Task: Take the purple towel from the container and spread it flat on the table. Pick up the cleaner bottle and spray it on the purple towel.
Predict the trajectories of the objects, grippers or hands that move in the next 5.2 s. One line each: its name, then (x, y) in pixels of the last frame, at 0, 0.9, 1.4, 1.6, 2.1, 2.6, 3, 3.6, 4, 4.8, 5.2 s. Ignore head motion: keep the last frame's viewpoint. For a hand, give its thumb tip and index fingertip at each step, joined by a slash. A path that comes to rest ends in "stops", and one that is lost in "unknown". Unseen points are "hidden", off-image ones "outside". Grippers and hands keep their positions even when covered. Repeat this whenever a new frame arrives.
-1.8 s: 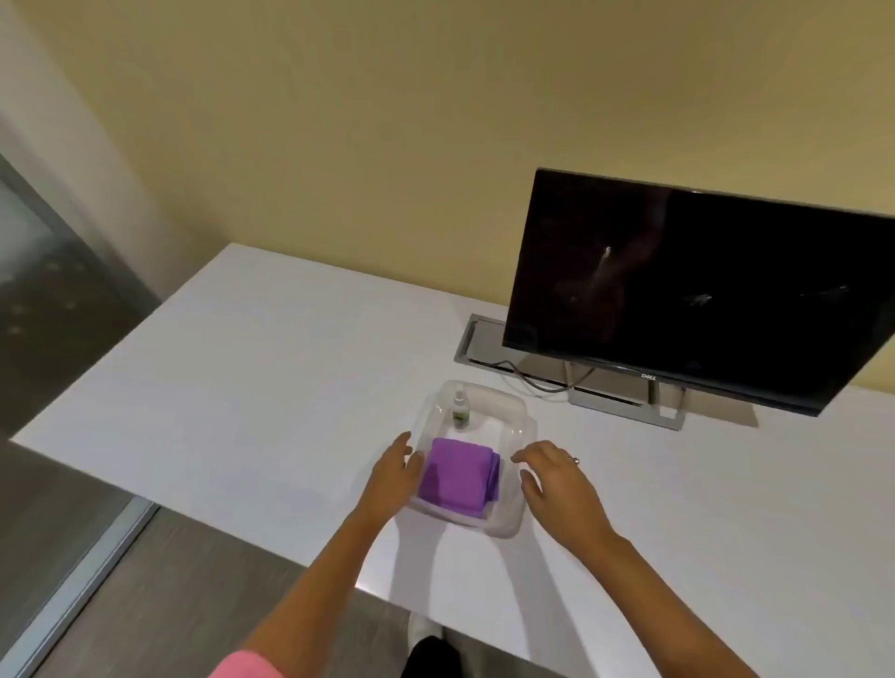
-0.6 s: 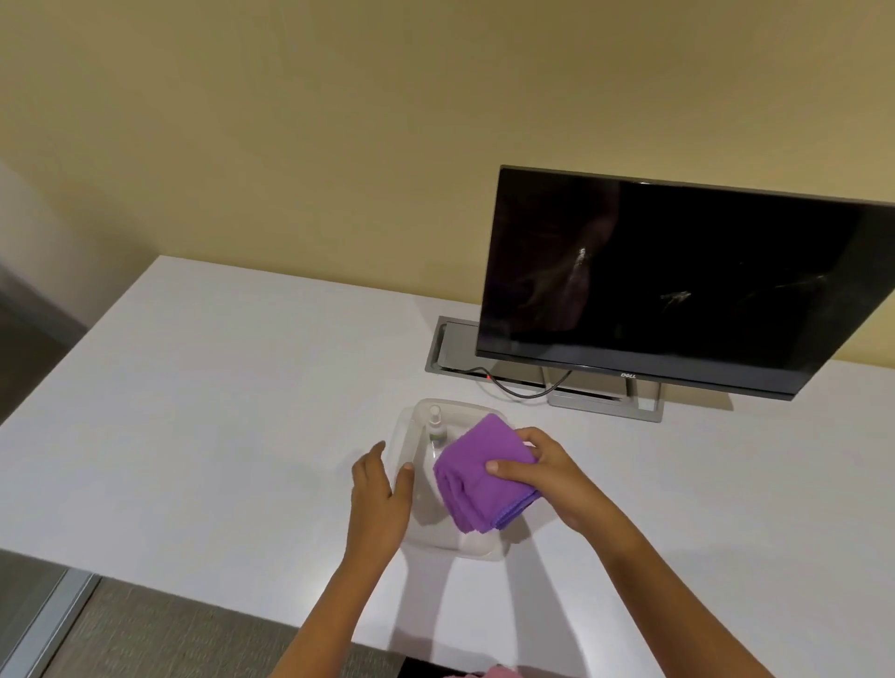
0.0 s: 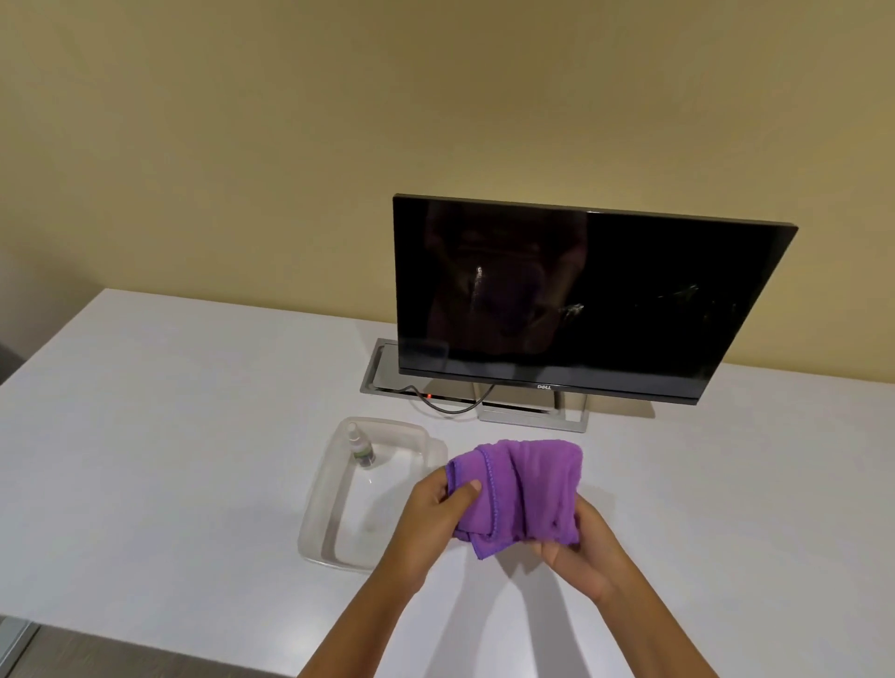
purple towel: (516, 493) (560, 482) (554, 462) (559, 468) (569, 512) (527, 561) (525, 546) stops
small spray bottle with green label: (361, 447) (361, 447) (361, 447) (361, 447) (361, 447) (361, 447) (361, 447) (360, 451) (360, 454) (387, 493) (457, 503)
left hand: (476, 480)/(482, 465) (561, 509)/(536, 449) (548, 469)/(563, 454) (544, 470)/(556, 451) (511, 482)/(519, 476) (479, 485)/(476, 488) (474, 471)/(469, 441) (361, 438)/(362, 406) (351, 432)/(353, 424) (354, 467)/(351, 475) (415, 472)/(410, 484)
right hand: (541, 488)/(519, 478) (559, 459)/(566, 463) (550, 470)/(546, 441) (574, 462)/(563, 453) (630, 488)/(622, 471) (579, 500)/(569, 493) (572, 483)/(568, 461) (426, 462)/(412, 442) (370, 469)/(379, 435) (379, 502)/(369, 470) (443, 498)/(439, 478)

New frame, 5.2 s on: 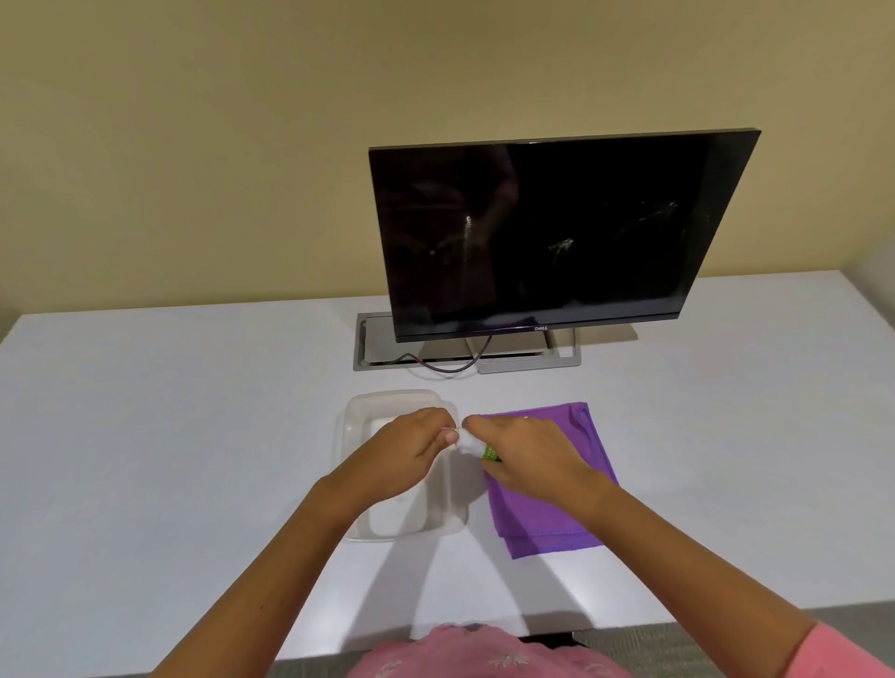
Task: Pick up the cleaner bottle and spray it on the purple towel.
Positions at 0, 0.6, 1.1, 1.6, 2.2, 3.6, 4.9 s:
purple towel: (550, 479) (550, 479) (550, 479) (550, 479) (544, 479) (589, 430) (607, 428)
small spray bottle with green label: (491, 452) (655, 415) (662, 416) (665, 421) (688, 411) (653, 443) (663, 412)
small clear bottle cap: hidden (606, 417) hidden hidden hidden (643, 431) (643, 431)
left hand: (453, 429)/(448, 442) (608, 402)/(617, 405) (560, 462)/(535, 443) (564, 458)/(534, 464) (511, 431)/(486, 440) (561, 395)/(569, 386) (566, 380)/(601, 378)
right hand: (481, 449)/(473, 431) (616, 429)/(613, 415) (654, 431)/(656, 425) (653, 438)/(671, 431) (663, 415)/(673, 416) (648, 453)/(624, 405) (658, 425)/(640, 369)

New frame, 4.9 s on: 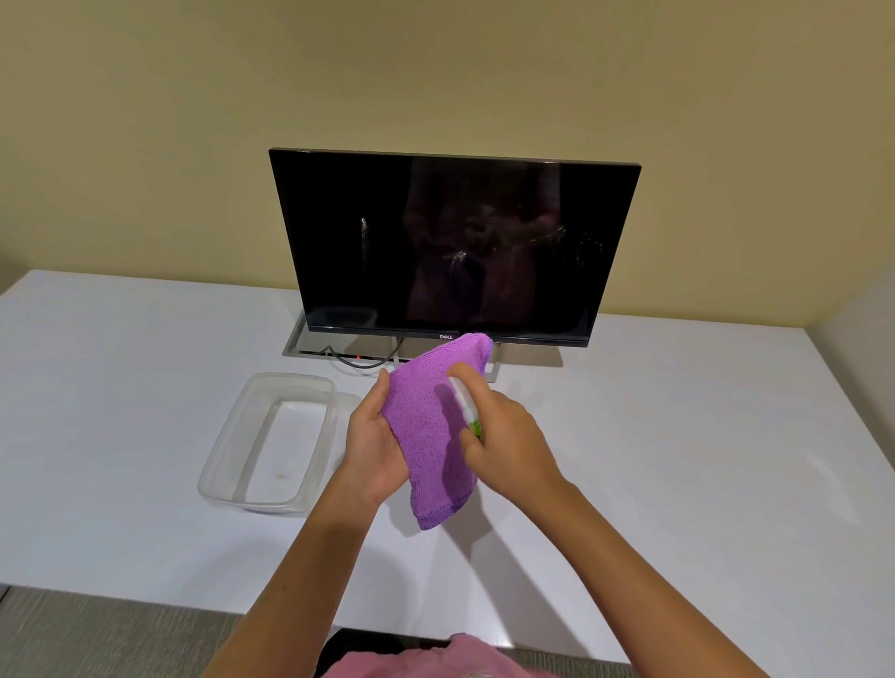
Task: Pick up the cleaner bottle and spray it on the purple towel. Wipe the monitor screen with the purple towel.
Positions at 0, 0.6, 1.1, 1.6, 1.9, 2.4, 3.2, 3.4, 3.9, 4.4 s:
purple towel: (434, 426) (434, 459) (412, 486) (414, 487) (410, 469) (372, 420) (351, 312) (363, 266) (364, 231) (385, 276)
small spray bottle with green label: (471, 414) (502, 461) (569, 470) (565, 474) (557, 473) stops
left hand: (391, 371)/(433, 376) (380, 410)/(413, 414) (341, 448)/(379, 446) (353, 449)/(381, 453) (369, 419)/(395, 426) (370, 341)/(393, 370) (245, 176)/(259, 200) (261, 132)/(272, 144) (281, 139)/(312, 166) (285, 144)/(301, 161)
right hand: (464, 426)/(447, 367) (493, 462)/(500, 451) (558, 462)/(557, 466) (551, 467)/(566, 457) (549, 439)/(584, 432) (387, 364)/(386, 361) (381, 253)/(383, 244) (391, 212)/(395, 204) (315, 198)/(326, 180) (362, 247)/(365, 226)

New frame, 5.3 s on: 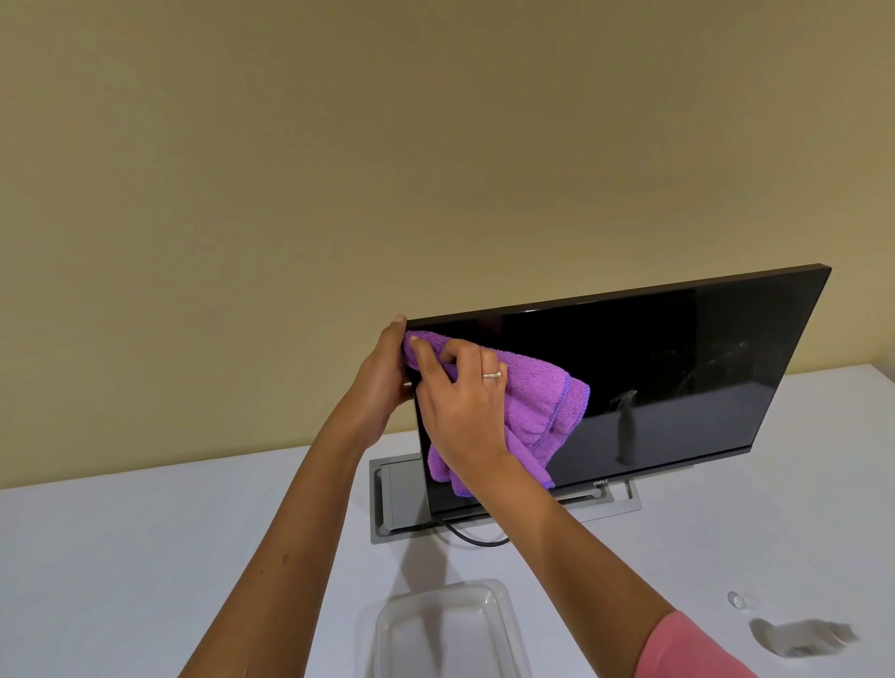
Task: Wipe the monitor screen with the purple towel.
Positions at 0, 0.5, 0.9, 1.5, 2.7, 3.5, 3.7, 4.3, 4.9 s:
purple towel: (509, 405) (503, 432) (511, 409) (559, 403) (637, 394) (721, 383) (673, 386) (739, 387) (757, 373)
left hand: (403, 318)/(446, 347) (406, 318)/(448, 349) (408, 319)/(454, 340) (406, 318)/(451, 334) (549, 350)/(540, 288) (541, 368)/(533, 299) (543, 369)/(535, 299) (545, 367)/(540, 303) (650, 352)/(650, 285)
right hand: (439, 363)/(424, 334) (444, 382)/(429, 351) (461, 360)/(443, 329) (487, 354)/(487, 317) (563, 346)/(556, 318) (671, 332)/(678, 286) (602, 351)/(593, 308) (758, 324)/(769, 280) (701, 337)/(695, 295)

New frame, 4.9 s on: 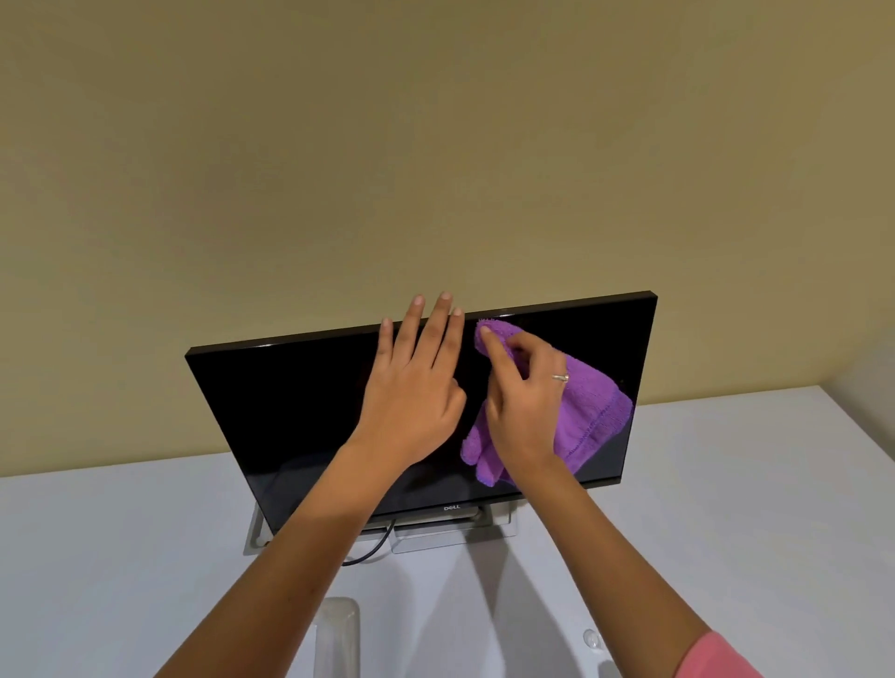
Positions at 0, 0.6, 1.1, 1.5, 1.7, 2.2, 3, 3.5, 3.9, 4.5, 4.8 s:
purple towel: (559, 405) (603, 412) (601, 403) (612, 410) (611, 410) (601, 409) (617, 441) (553, 452) (566, 467) (499, 462) (503, 494)
left hand: (446, 381)/(449, 312) (467, 368)/(454, 311) (482, 302)/(465, 333) (477, 299)/(446, 334) (458, 328)/(458, 315) (461, 366)/(447, 314) (449, 365)/(441, 312) (326, 377)/(318, 328) (313, 385)/(303, 336) (315, 393)/(305, 335) (321, 400)/(308, 336)
right hand: (513, 366)/(498, 323) (616, 347)/(620, 309) (551, 369)/(535, 323) (608, 354)/(602, 313) (588, 356)/(580, 317) (581, 356)/(575, 311) (624, 382)/(631, 358) (462, 417)/(469, 406) (604, 409)/(610, 386) (427, 425)/(420, 396) (463, 460)/(459, 437)

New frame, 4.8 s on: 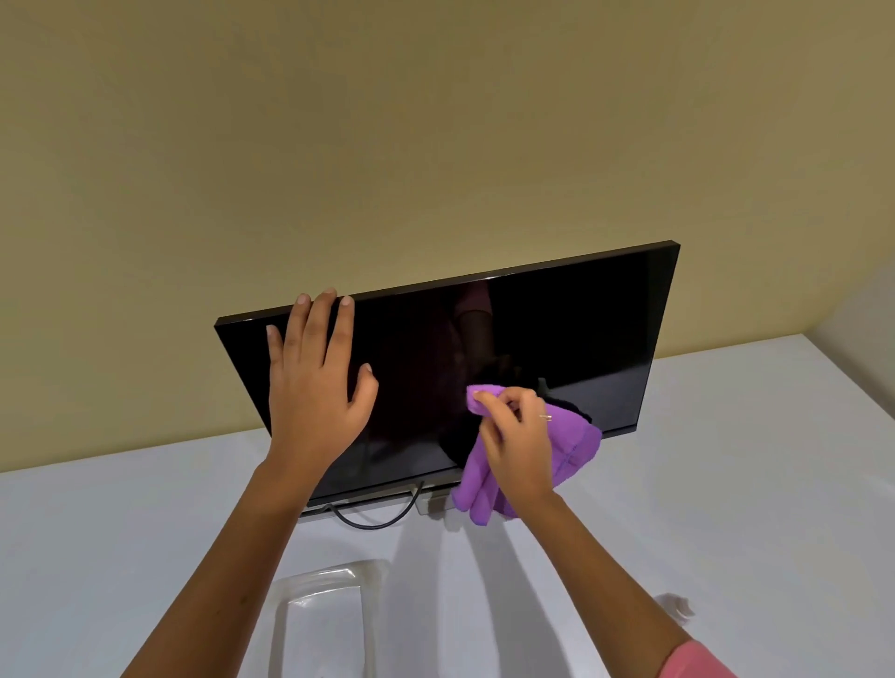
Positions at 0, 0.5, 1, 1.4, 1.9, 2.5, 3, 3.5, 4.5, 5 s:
purple towel: (536, 446) (523, 390) (485, 449) (435, 419) (377, 472) (344, 434) (360, 491) (354, 484) (387, 537) (396, 470)
left hand: (358, 364)/(341, 299) (349, 365)/(339, 298) (258, 372)/(253, 312) (203, 375)/(237, 311) (235, 367)/(231, 312) stops
right hand: (494, 417)/(488, 395) (482, 344)/(479, 308) (457, 410)/(451, 385) (390, 377)/(376, 344) (297, 442)/(315, 425) (242, 400)/(245, 398) (283, 470)/(260, 450) (294, 462)/(273, 439) (352, 492)/(352, 494) (359, 424)/(361, 393)

